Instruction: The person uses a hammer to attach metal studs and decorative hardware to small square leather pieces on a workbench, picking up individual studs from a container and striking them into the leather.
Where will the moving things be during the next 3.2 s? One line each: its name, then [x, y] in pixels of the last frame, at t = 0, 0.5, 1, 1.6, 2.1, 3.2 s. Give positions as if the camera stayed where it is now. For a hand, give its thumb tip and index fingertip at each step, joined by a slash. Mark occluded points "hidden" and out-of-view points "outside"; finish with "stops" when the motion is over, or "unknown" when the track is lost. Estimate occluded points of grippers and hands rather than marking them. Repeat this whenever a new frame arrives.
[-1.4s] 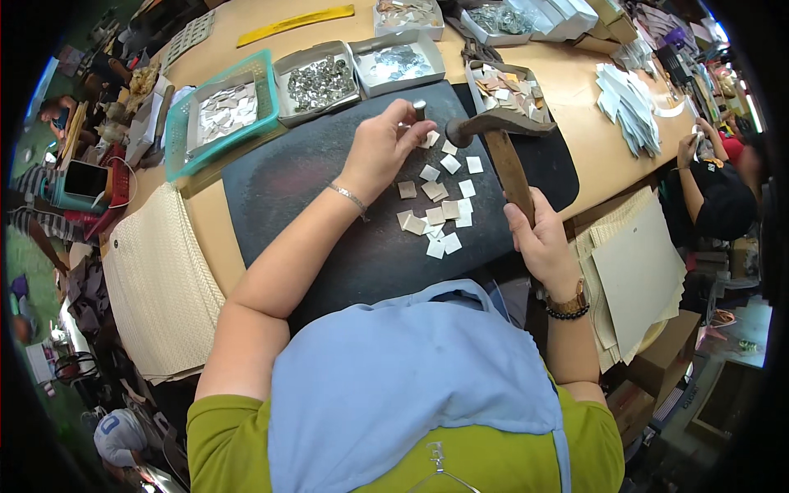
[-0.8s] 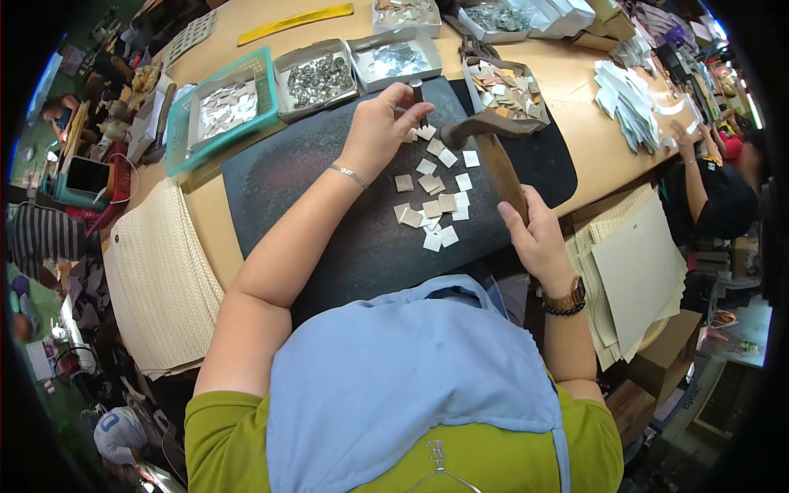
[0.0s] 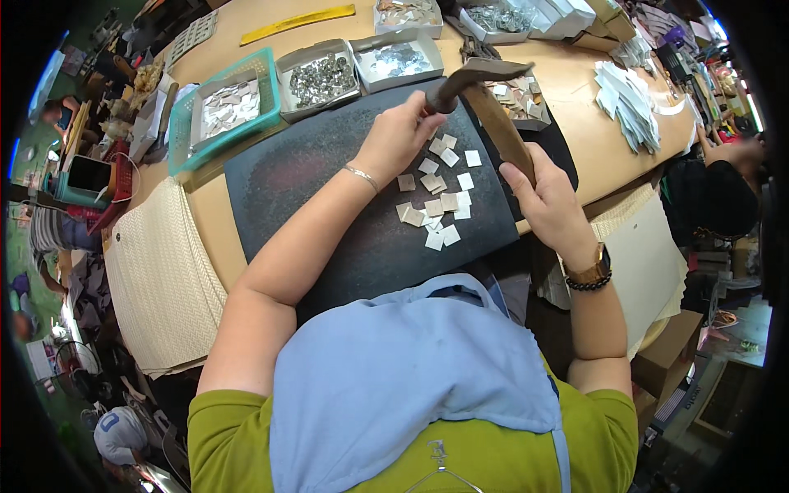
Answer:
wooden-handled hammer: [491, 113] [481, 166] [473, 186] [474, 185] [501, 164] [510, 147]
cylindrical metal punch: [428, 112] [408, 126] [401, 128] [395, 157] [397, 131] [395, 121]
left hand: [435, 115]/[425, 109] [417, 126]/[408, 128] [410, 134]/[402, 128] [399, 161]/[398, 149] [399, 132]/[392, 119] [403, 132]/[398, 126]
right hand: [503, 167]/[508, 158] [489, 210]/[493, 200] [488, 229]/[493, 217] [487, 227]/[492, 216] [503, 218]/[498, 213] [510, 200]/[507, 191]

